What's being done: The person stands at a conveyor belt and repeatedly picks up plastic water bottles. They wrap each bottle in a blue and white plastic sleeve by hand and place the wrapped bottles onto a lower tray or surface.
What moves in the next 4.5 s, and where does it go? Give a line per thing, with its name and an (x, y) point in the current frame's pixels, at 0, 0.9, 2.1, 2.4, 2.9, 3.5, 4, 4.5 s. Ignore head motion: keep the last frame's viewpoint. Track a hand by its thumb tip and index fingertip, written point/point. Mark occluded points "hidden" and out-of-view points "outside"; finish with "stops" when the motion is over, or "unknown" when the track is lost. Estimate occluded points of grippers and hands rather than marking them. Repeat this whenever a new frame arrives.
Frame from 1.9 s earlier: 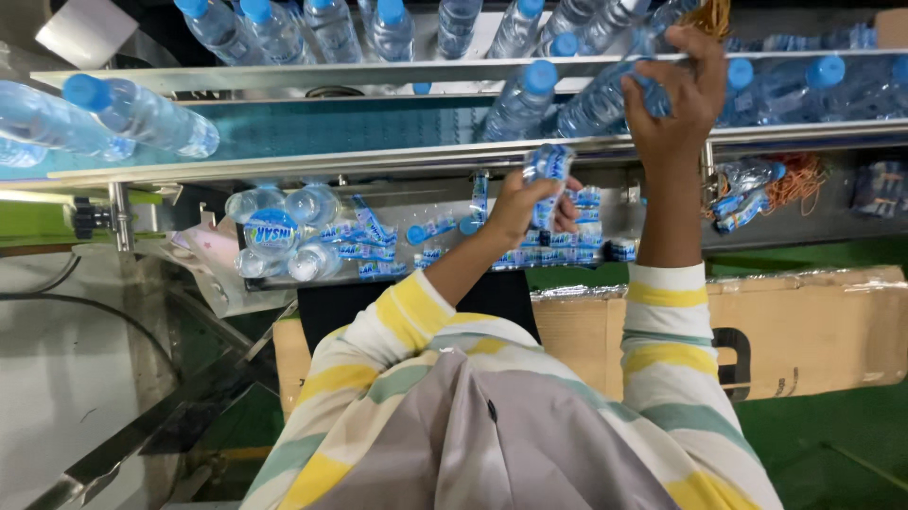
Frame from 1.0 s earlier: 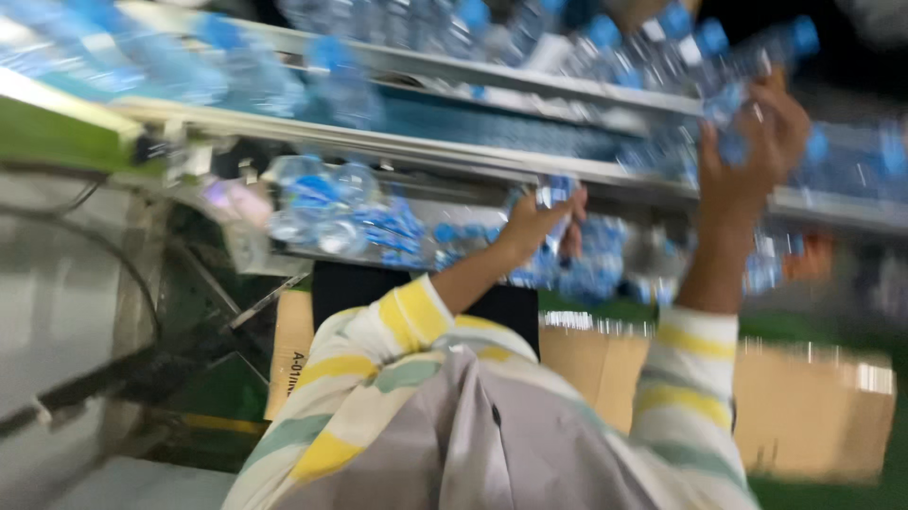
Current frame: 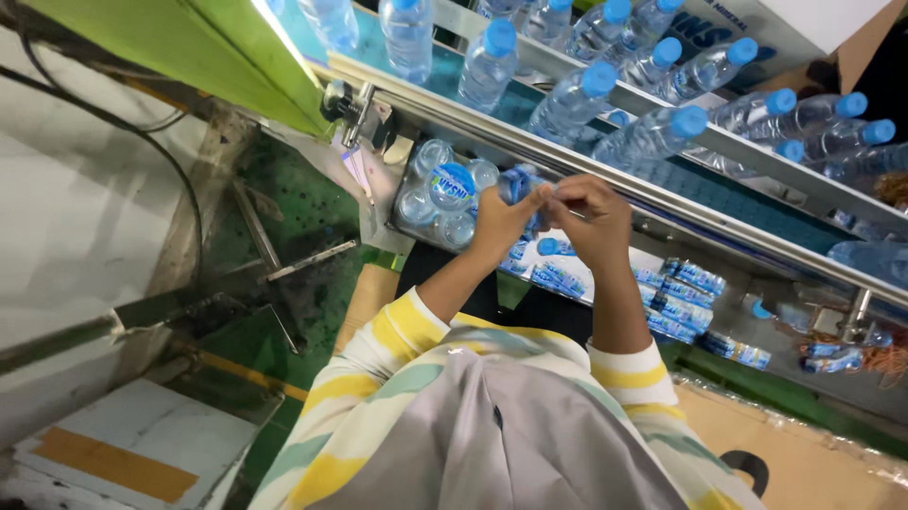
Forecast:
bundle of blue and white plastic sleeves: (522, 194) (540, 205) (551, 192) (559, 185) (562, 193) (560, 206) (584, 202) (562, 204)
single blue and white plastic sleeve: hidden hidden hidden (592, 222) (599, 204) (725, 160) hidden hidden
single blue and white plastic sleeve: hidden hidden hidden hidden hidden hidden (610, 213) (690, 173)
left hand: (546, 186)/(533, 202) (558, 191)/(570, 210) (584, 186)/(586, 184) (593, 189)/(580, 188) (598, 198)/(591, 194) (587, 206)/(596, 190) (618, 196)/(607, 207) (585, 212)/(603, 196)
right hand: (540, 206)/(554, 199) (624, 152)/(713, 100) (603, 140)/(676, 80) (601, 193)/(623, 181) (619, 195)/(627, 189) (695, 150)/(762, 119) (622, 203)/(634, 205) (656, 162)/(675, 154)

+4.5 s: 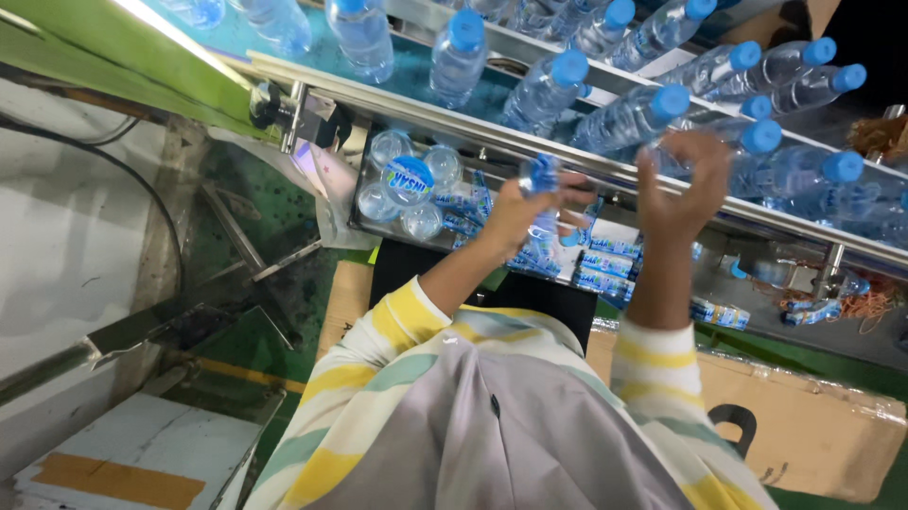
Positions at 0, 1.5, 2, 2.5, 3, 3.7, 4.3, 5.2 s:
bundle of blue and white plastic sleeves: (541, 191) (605, 199) (629, 219) (642, 204) (613, 219) (595, 208) (572, 200) (553, 195)
single blue and white plastic sleeve: hidden (657, 222) (824, 169) hidden hidden hidden hidden hidden
single blue and white plastic sleeve: hidden hidden hidden (679, 223) (773, 150) hidden hidden hidden
left hand: (564, 199)/(582, 181) (648, 201)/(630, 208) (648, 227)/(662, 212) (677, 211)/(643, 225) (633, 230)/(635, 219) (616, 196)/(625, 211) (601, 193)/(598, 194) (566, 202)/(579, 183)
right hand: (634, 146)/(654, 137) (678, 211)/(675, 220) (797, 157)/(843, 145) (689, 225)/(698, 233) (740, 141)/(788, 121) (716, 163)/(723, 171) (697, 151)/(804, 121) (641, 127)/(713, 78)

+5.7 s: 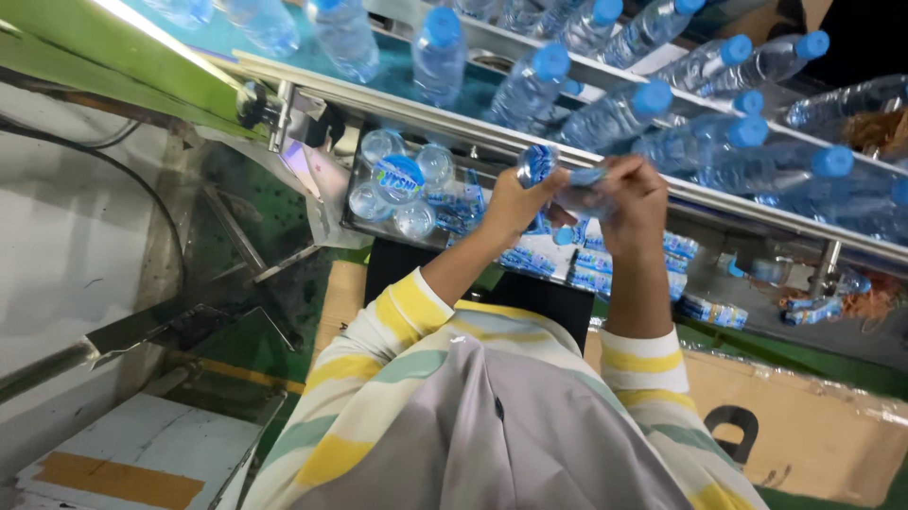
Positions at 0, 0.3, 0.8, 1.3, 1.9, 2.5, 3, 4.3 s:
bundle of blue and white plastic sleeves: (536, 177) (515, 191) (515, 201) (542, 193) (557, 191) (547, 197) (564, 209) (597, 205)
single blue and white plastic sleeve: (585, 188) (594, 63) (647, 107) hidden hidden hidden hidden hidden
single blue and white plastic sleeve: hidden hidden hidden hidden hidden (718, 106) (749, 149) hidden
left hand: (564, 175)/(553, 194) (530, 185)/(548, 187) (528, 204)/(550, 203) (561, 195)/(566, 196) (580, 190)/(572, 199) (565, 190)/(575, 210) (584, 200)/(592, 220) (614, 207)/(624, 217)
right hand: (596, 176)/(605, 179) (587, 70)/(589, 72) (642, 101)/(669, 93) (679, 136)/(780, 114) (622, 201)/(674, 187) (724, 119)/(729, 104) (722, 123)/(809, 103) (742, 139)/(750, 146)

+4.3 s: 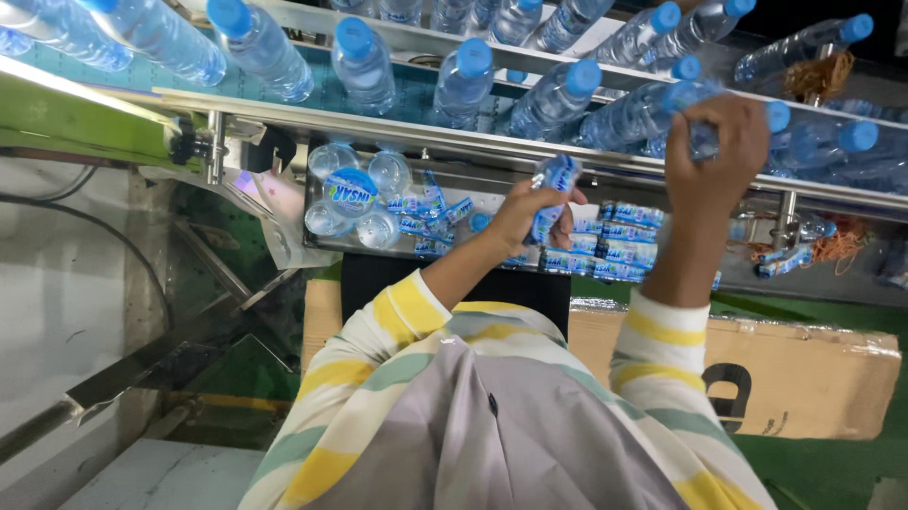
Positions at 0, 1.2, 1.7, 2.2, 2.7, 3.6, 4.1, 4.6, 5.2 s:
bundle of blue and white plastic sleeves: (553, 191) (517, 181) (511, 178) (502, 179) (499, 187) (504, 185) (517, 186) (552, 188) (539, 209)
clear water bottle with blue cap: hidden hidden hidden hidden hidden (727, 134) (748, 68) (736, 82) (736, 82)
single blue and white plastic sleeve: hidden hidden (528, 208) (597, 140) (650, 115) hidden hidden hidden hidden
single blue and white plastic sleeve: hidden hidden hidden hidden hidden hidden hidden (575, 197) (715, 112)
left hand: (569, 192)/(582, 200) (533, 182)/(550, 162) (540, 171)/(535, 176) (525, 167)/(535, 164) (512, 188)/(532, 167) (526, 191)/(524, 189) (543, 191)/(537, 192) (585, 186)/(574, 195) (559, 188)/(571, 209)
right hand: (679, 109)/(688, 115) (603, 110)/(661, 65) (535, 187)/(545, 167) (605, 130)/(623, 140) (613, 112)/(677, 60) (750, 125)/(786, 103) (747, 49)/(793, 50) (595, 197)/(604, 188) (706, 92)/(710, 97)

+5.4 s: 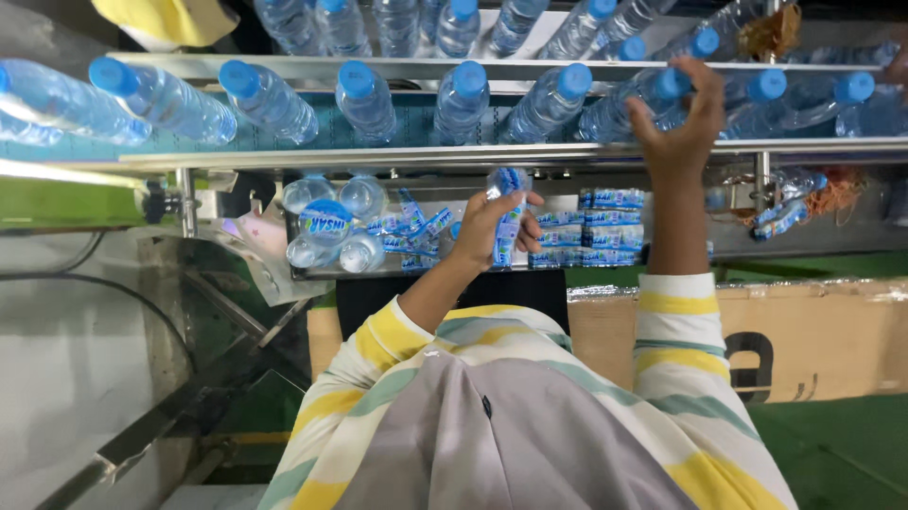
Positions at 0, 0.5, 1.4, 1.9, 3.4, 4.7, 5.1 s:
bundle of blue and white plastic sleeves: (506, 210) (520, 200) (512, 200) (507, 196) (485, 199) (504, 190) (482, 186)
left hand: (521, 198)/(540, 205) (549, 194)/(537, 200) (532, 197)/(542, 185) (535, 186)/(533, 193) (529, 188)/(512, 191) (531, 186)/(516, 193) (522, 186)/(512, 179)
right hand: (636, 92)/(682, 62) (553, 204)/(562, 194) (610, 112)/(719, 56) (565, 192)/(572, 193) (561, 178)/(564, 178) (617, 138)/(725, 115) (544, 196)/(552, 187)

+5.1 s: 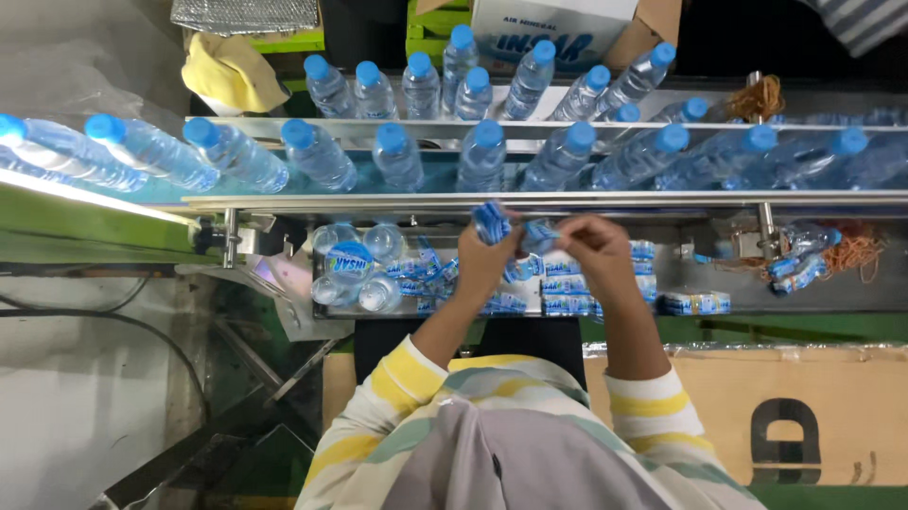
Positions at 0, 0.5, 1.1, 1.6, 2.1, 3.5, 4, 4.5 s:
bundle of blue and white plastic sleeves: (495, 232) (510, 255) (529, 244) (519, 255) (531, 237) (580, 232) (519, 241) (550, 228)
single blue and white plastic sleeve: (539, 237) (647, 140) hidden hidden hidden hidden hidden hidden
left hand: (532, 232)/(523, 227) (527, 245)/(540, 238) (567, 238)/(551, 242) (534, 242)/(547, 248) (556, 232)/(558, 226) (606, 232)/(595, 236) (542, 232)/(545, 238) (573, 221)/(564, 238)
right hand: (553, 242)/(560, 233) (630, 135)/(644, 132) (593, 229)/(645, 202) (600, 137)/(606, 137) (638, 144)/(693, 113) (693, 174)/(683, 179) (690, 141)/(721, 121) (587, 243)/(613, 221)

